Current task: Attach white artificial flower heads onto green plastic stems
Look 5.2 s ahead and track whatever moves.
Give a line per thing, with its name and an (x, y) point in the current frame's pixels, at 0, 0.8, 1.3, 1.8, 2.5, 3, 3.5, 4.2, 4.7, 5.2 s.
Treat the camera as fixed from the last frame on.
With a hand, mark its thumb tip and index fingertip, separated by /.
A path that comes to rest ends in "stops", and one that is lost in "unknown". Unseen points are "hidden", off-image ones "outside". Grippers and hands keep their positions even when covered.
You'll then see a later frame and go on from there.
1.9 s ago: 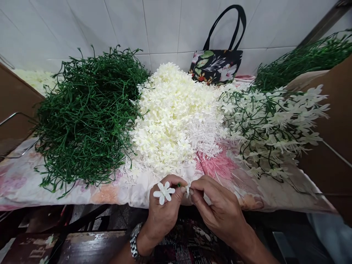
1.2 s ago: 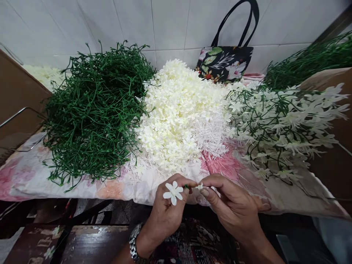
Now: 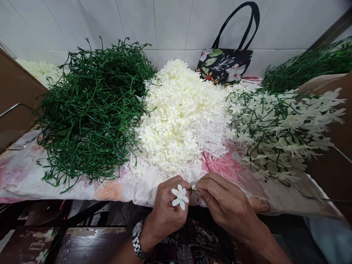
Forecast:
green stem with white flower: (183, 194) (182, 192) (172, 187) (177, 190) (179, 188) (326, 128) hidden hidden hidden hidden
left hand: (186, 189)/(192, 199) (181, 191)/(181, 200) (181, 187)/(186, 193) (181, 187)/(189, 193) (180, 187)/(186, 196) unknown
right hand: (203, 187)/(199, 198) (195, 184)/(193, 194) (199, 192)/(195, 183) (197, 187)/(192, 194) (194, 184)/(189, 191) (348, 122)/(336, 129) (326, 139)/(311, 133) (191, 153)/(185, 153) unknown

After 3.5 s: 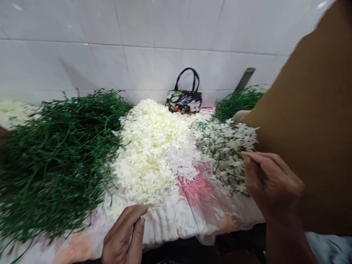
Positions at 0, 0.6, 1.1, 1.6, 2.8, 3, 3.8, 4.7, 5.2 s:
green plastic stem: hidden hidden hidden hidden (163, 219) (163, 218) (155, 221) (171, 218) (177, 216)
left hand: (139, 221)/(148, 212) (113, 219)/(123, 211) (63, 200)/(67, 189) (58, 180)/(61, 182) (157, 221)/(156, 222) (156, 224)/(162, 221) (154, 210)/(158, 219) (176, 214)/(179, 219) (189, 205)/(199, 195)
right hand: (246, 161)/(238, 157) (164, 185)/(158, 186) unknown

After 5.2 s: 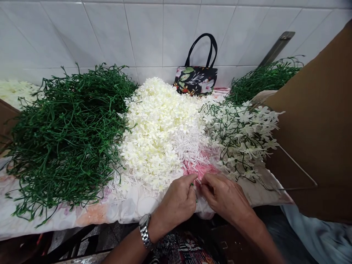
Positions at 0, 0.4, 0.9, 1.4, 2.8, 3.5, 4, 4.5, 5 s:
green plastic stem: (182, 195) (187, 194) (173, 194) (173, 196) (152, 174) (153, 189) (156, 192) stops
small white plastic stamen: (199, 180) (193, 179) (178, 192) (181, 192) (185, 179) (167, 186) (172, 186) (168, 187) (169, 188)
left hand: (193, 186)/(204, 178) (196, 185)/(194, 189) (179, 191)/(177, 199) (177, 191)/(181, 199) (153, 171)/(157, 176) (164, 180)/(161, 184) (166, 183)/(166, 184) (165, 187)/(161, 188) (165, 188)/(161, 189)
right hand: (206, 183)/(207, 191) (197, 182)/(196, 188) (186, 193)/(180, 196) (188, 190)/(183, 195) (190, 179)/(187, 182) (170, 187)/(170, 192) (176, 186)/(174, 192) (174, 187)/(167, 192) (169, 189)/(164, 195)

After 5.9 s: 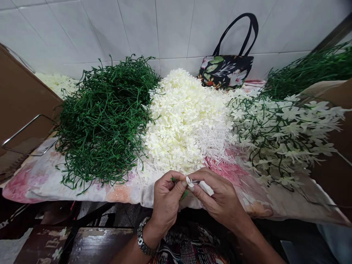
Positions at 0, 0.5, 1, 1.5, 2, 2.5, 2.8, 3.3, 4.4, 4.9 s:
green plastic stem: (180, 188) (182, 190) (187, 190) (189, 186) (187, 184) (187, 185) (189, 185) (190, 187) stops
white flower head: (190, 182) (199, 179) (195, 185) (191, 182) (189, 180) (192, 183) (193, 185) (193, 187) (192, 187) (195, 187)
left hand: (190, 179)/(184, 183) (183, 182)/(189, 184) (186, 189)/(189, 199) (183, 185)/(185, 200) (182, 183)/(184, 197) (183, 184)/(189, 194) (184, 185)/(192, 192) (183, 186)/(188, 199) (184, 187)/(189, 200) (187, 186)/(191, 197)
right hand: (192, 184)/(187, 182) (200, 180)/(201, 185) (197, 185)/(199, 192) (198, 182)/(197, 190) (194, 180)/(191, 187) (201, 186)/(196, 183) (198, 184)/(194, 191) (199, 185)/(195, 190) (197, 186)/(195, 192) (200, 186)/(197, 192)

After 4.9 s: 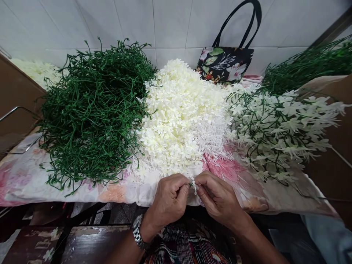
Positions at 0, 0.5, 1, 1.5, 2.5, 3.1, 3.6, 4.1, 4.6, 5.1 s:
green plastic stem: (190, 184) (183, 181) (182, 186) (178, 187) (176, 156) (172, 180) (170, 187) (170, 188) (167, 191) (167, 194)
white flower head: (194, 185) (190, 182) (188, 186) (163, 184) (182, 150) (179, 173) (175, 180) (170, 180) (171, 187) (173, 191)
small white plastic stamen: hidden hidden hidden hidden (219, 166) (201, 175) (196, 180) hidden hidden hidden
white flower head: hidden hidden hidden hidden hidden (194, 176) (192, 179) (191, 187) (190, 188) (192, 194)
left hand: (185, 184)/(189, 195) (184, 179)/(188, 187) (186, 184)/(183, 188) (186, 183)/(182, 189) (189, 153)/(186, 157) (198, 177)/(188, 182) (193, 183)/(189, 186) (192, 183)/(189, 186) (188, 187)/(187, 194) (191, 189)/(190, 196)
right hand: (199, 184)/(196, 190) (202, 184)/(198, 181) (194, 190)/(187, 193) (207, 182)/(199, 175) (223, 168)/(218, 168) (202, 176)/(202, 179) (200, 179)/(197, 183) (198, 186)/(196, 189) (195, 189)/(192, 189) (196, 192)/(193, 194)

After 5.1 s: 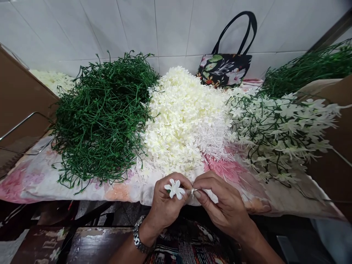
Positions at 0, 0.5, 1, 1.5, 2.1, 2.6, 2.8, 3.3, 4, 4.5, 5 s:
green plastic stem: (170, 191) (174, 187) (178, 190) (190, 189) (192, 193) (191, 191) (190, 191) (191, 191) (190, 186) (188, 188) (189, 189)
white flower head: (175, 188) (168, 183) (174, 185) (177, 190) (186, 195) (188, 192) (188, 191) (188, 191) (180, 189) (176, 188) (180, 191)
white flower head: (193, 192) (200, 181) (205, 185) (203, 187) (197, 191) (194, 187) (194, 188) (194, 187) (196, 185) (194, 185) (194, 189)
left hand: (192, 187)/(191, 194) (190, 182)/(197, 183) (188, 179)/(190, 183) (193, 189)/(201, 195) (187, 195)/(186, 208) (186, 193)/(186, 203) (185, 194)/(187, 202) (185, 194)/(187, 202) (186, 187)/(193, 192) (187, 186)/(189, 197) (187, 189)/(190, 198)
right hand: (197, 190)/(194, 192) (203, 182)/(201, 185) (208, 185)/(206, 189) (207, 187)/(205, 194) (205, 189)/(198, 195) (200, 186)/(199, 194) (200, 185)/(199, 194) (198, 185)/(197, 192) (199, 185)/(196, 187) (204, 189)/(198, 187) (201, 187)/(196, 193)

